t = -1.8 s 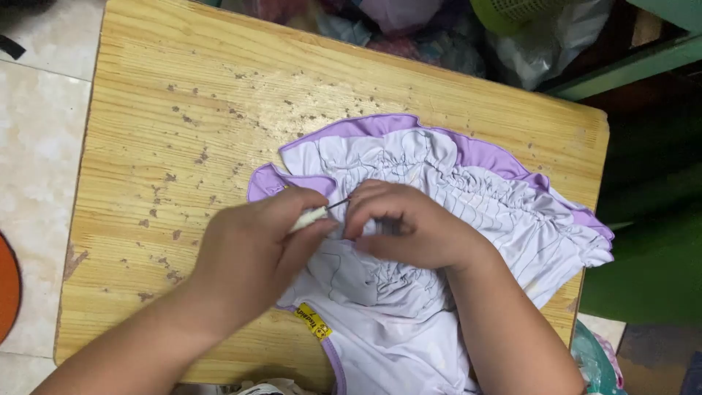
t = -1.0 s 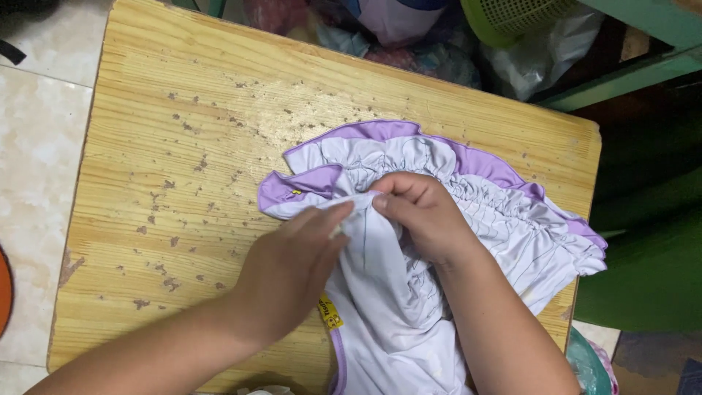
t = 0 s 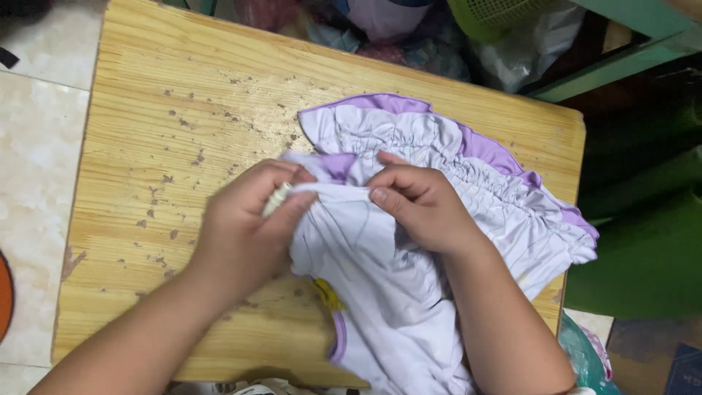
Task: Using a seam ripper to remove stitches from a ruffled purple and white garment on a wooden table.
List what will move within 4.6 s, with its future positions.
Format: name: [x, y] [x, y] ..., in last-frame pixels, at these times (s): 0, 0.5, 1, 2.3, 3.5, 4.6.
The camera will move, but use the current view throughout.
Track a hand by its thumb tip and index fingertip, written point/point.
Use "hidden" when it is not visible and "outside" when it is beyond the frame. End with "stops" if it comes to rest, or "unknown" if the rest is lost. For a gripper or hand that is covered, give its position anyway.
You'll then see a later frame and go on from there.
ruffled purple and white garment: [417, 250] [397, 269] [392, 258] [393, 250] [389, 258] [390, 255]
white-handled seam ripper: [276, 199] [244, 170] [261, 176] [308, 209] hidden hidden
left hand: [311, 198]/[315, 191] [268, 180]/[279, 170] [270, 174]/[282, 165] [310, 222]/[318, 198] [308, 225]/[323, 191] [297, 251]/[307, 219]
right hand: [373, 192]/[370, 199] [433, 239]/[473, 219] [338, 192]/[346, 183] [341, 182]/[348, 194] [345, 182]/[337, 175] [342, 183]/[338, 181]

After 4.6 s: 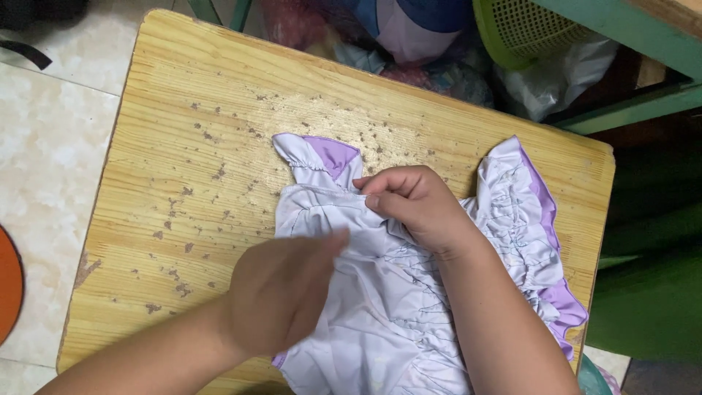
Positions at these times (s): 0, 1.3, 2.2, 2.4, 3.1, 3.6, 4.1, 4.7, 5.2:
left hand: [322, 270]/[336, 239] [331, 246]/[347, 211] [334, 245]/[350, 209] [331, 243]/[348, 208] [329, 243]/[349, 208] [329, 242]/[346, 207] [324, 245]/[343, 209] [333, 245]/[349, 210] [334, 238]/[345, 205]

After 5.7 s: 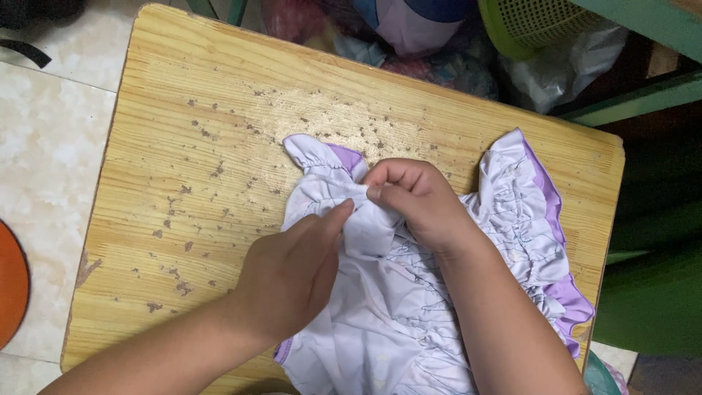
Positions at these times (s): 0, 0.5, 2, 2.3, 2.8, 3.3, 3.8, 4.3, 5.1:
left hand: [330, 244]/[346, 209] [335, 242]/[350, 208] [334, 241]/[350, 207] [336, 241]/[349, 206] [328, 234]/[340, 199] [334, 240]/[348, 205] [334, 236]/[345, 204] [331, 243]/[348, 208] [325, 257]/[341, 228]

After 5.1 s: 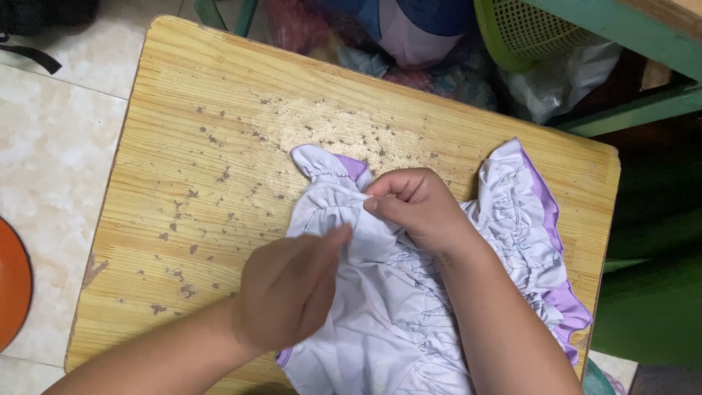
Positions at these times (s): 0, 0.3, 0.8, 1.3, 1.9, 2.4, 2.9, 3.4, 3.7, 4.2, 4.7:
left hand: [328, 261]/[344, 233] [332, 245]/[345, 210] [333, 245]/[348, 212] [334, 245]/[347, 211] [330, 247]/[345, 219] [331, 243]/[349, 212] [332, 244]/[348, 209] [329, 241]/[342, 212] [329, 243]/[343, 214] stops

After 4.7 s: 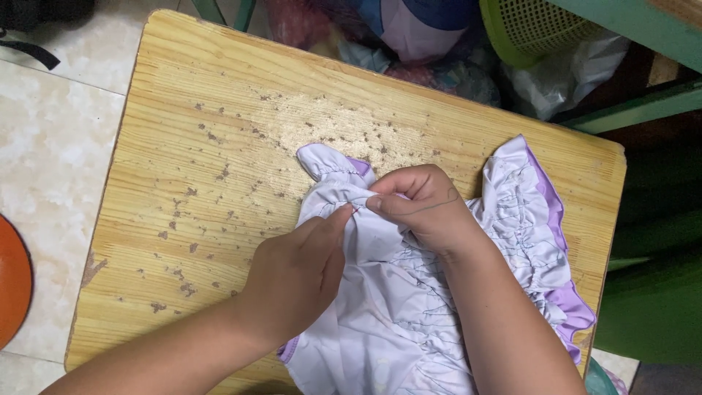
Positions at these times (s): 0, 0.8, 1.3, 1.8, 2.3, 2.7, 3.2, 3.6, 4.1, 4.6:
left hand: [335, 243]/[347, 210] [336, 237]/[350, 202] [323, 216]/[337, 182] [337, 238]/[354, 206] [337, 237]/[349, 203] stops
right hand: [369, 201]/[367, 200] [362, 203]/[365, 206] [358, 208]/[358, 211] [363, 197]/[362, 199] [370, 195]/[367, 193] stops

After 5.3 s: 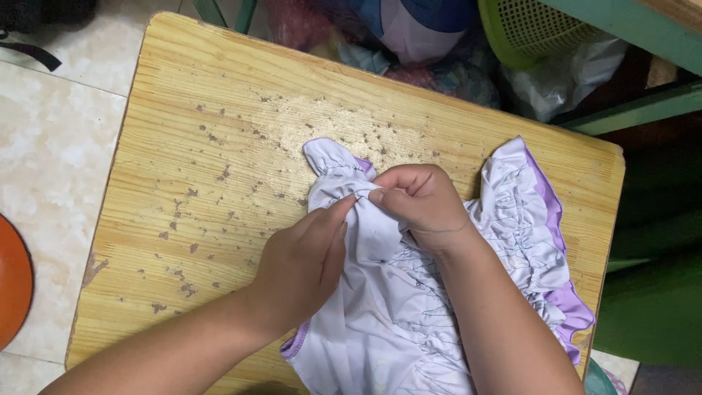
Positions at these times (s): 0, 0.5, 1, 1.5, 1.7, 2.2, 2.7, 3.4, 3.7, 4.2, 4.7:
left hand: [338, 235]/[350, 200] [337, 234]/[349, 202] [337, 255]/[353, 228] [341, 236]/[354, 209] [341, 235]/[351, 205] [341, 236]/[351, 202] [338, 234]/[349, 200] [338, 232]/[348, 199] [335, 227]/[347, 192] [344, 234]/[352, 201] [341, 231]/[351, 198]

